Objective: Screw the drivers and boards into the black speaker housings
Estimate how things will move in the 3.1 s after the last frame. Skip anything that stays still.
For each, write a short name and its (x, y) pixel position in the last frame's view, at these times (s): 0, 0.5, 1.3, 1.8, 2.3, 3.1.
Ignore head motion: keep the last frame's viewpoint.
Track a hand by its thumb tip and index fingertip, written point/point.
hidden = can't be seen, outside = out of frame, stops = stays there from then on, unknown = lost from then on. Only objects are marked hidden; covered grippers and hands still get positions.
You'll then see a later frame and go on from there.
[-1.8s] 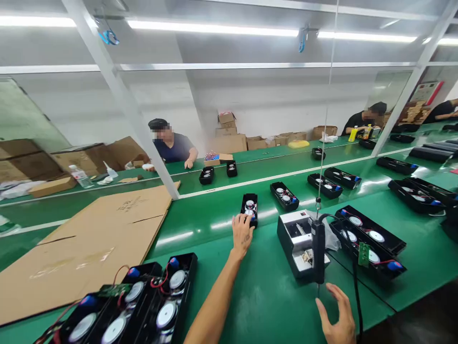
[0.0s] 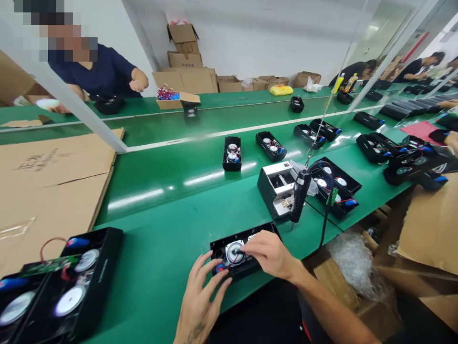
black speaker housing with two drivers: (245, 251) (247, 251) (244, 240) (246, 238) (249, 249) (251, 245)
left hand: (223, 277)/(228, 271) (232, 271)/(240, 263) (239, 254)/(228, 253) (241, 255)/(228, 254) (238, 269)/(238, 268) (244, 261)/(242, 264)
right hand: (248, 250)/(241, 253) (250, 264)/(244, 269) (246, 249)/(236, 245) (239, 253)/(233, 245) (297, 196)/(306, 187) (288, 190)/(294, 184)

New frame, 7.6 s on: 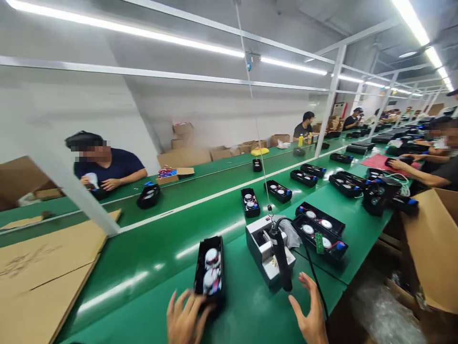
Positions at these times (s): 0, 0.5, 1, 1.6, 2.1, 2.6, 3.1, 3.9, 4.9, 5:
black speaker housing with two drivers: (210, 272) (201, 232) stops
black speaker housing with two drivers: hidden outside outside outside outside (249, 342) (246, 325) (249, 336) (246, 333) (247, 332)
black corded electric screwdriver: (281, 256) (281, 256) (281, 256) (281, 256) (281, 256) (281, 256) (281, 256) (283, 249) (289, 248) (292, 252)
left hand: (209, 283)/(210, 281) outside outside outside outside outside outside outside outside outside

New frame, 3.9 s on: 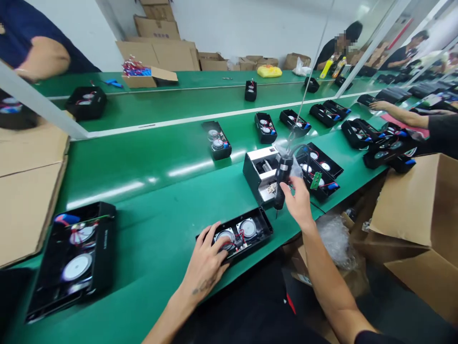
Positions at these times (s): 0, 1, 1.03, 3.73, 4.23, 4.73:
black corded electric screwdriver: (282, 180) (298, 177) (302, 181) (293, 175) (256, 230) hidden
left hand: (229, 261)/(226, 259) (226, 251)/(227, 254) (226, 252)/(227, 254) (230, 249)/(228, 253) (230, 252)/(235, 248) (231, 252)/(235, 248)
right hand: (285, 184)/(289, 176) (276, 181)/(284, 177) (278, 184)/(285, 179) (272, 179)/(281, 174) (225, 245)/(233, 225) unknown

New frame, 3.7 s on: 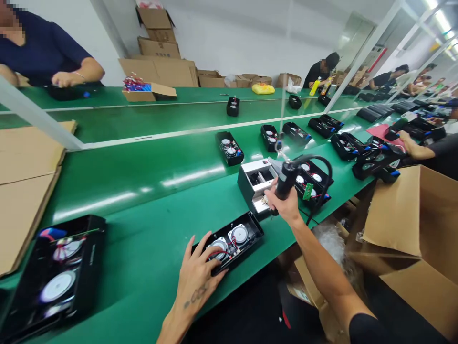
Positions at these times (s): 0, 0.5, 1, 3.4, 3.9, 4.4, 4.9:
black speaker housing with two drivers: (230, 243) (220, 245) (214, 247) hidden (192, 148) (187, 149) (187, 149)
black speaker housing with two drivers: (59, 275) (59, 275) (59, 275) (59, 275) (59, 275) (52, 284) (202, 260)
black corded electric screwdriver: (284, 186) (243, 242) hidden (280, 199) (277, 193) stops
right hand: (265, 190)/(274, 185) (217, 256)/(226, 236) unknown

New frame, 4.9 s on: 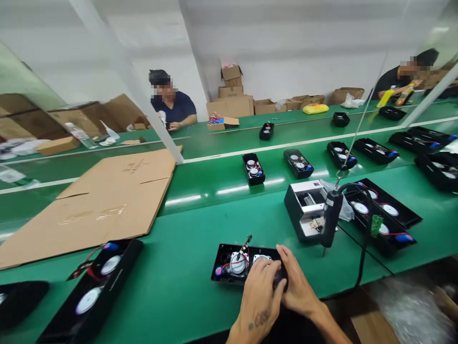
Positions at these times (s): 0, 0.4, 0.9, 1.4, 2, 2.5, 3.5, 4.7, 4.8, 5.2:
black speaker housing with two drivers: (249, 266) (267, 260) (263, 254) (266, 255) (265, 253) (266, 252) (272, 255) (266, 251) stops
left hand: (276, 278)/(280, 267) (253, 284)/(257, 279) (254, 283)/(256, 269) (253, 284)/(262, 282) (260, 269)/(256, 257) (260, 269)/(255, 257) (261, 272)/(255, 261) (261, 259)/(256, 250) (262, 260)/(256, 251) (262, 263)/(253, 257)
right hand: (276, 285)/(274, 249) (266, 250)/(270, 247) (277, 271)/(268, 275) (279, 291)/(270, 291) (267, 266)/(260, 256) (264, 265)/(263, 262) (265, 268)/(256, 257) (262, 261)/(261, 252) (262, 261)/(261, 252) (262, 267)/(264, 257)

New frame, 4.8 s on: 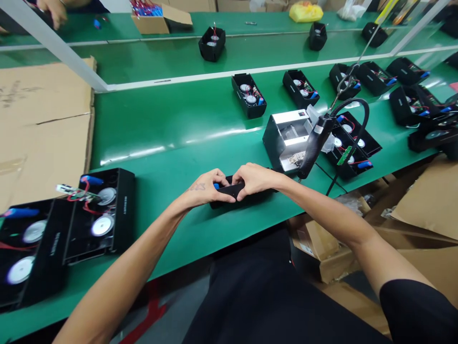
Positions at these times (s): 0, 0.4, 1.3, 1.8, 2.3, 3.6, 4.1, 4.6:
black speaker housing with two drivers: (242, 187) (242, 189) (245, 189) (243, 190) (247, 202) (250, 201) stops
black corded electric screwdriver: (315, 146) (315, 146) (315, 146) (315, 146) (322, 162) hidden (307, 200) (286, 194)
left hand: (237, 199)/(231, 193) (237, 202)/(228, 198) (239, 206)/(231, 202) (237, 207)/(228, 205) (233, 217)/(235, 215) (238, 214)/(241, 213) (243, 218)/(242, 220) (243, 219)/(243, 220)
right hand: (238, 200)/(236, 193) (238, 205)/(239, 196) (238, 207)/(244, 201) (247, 197)/(241, 186) (306, 155)/(316, 147) unknown

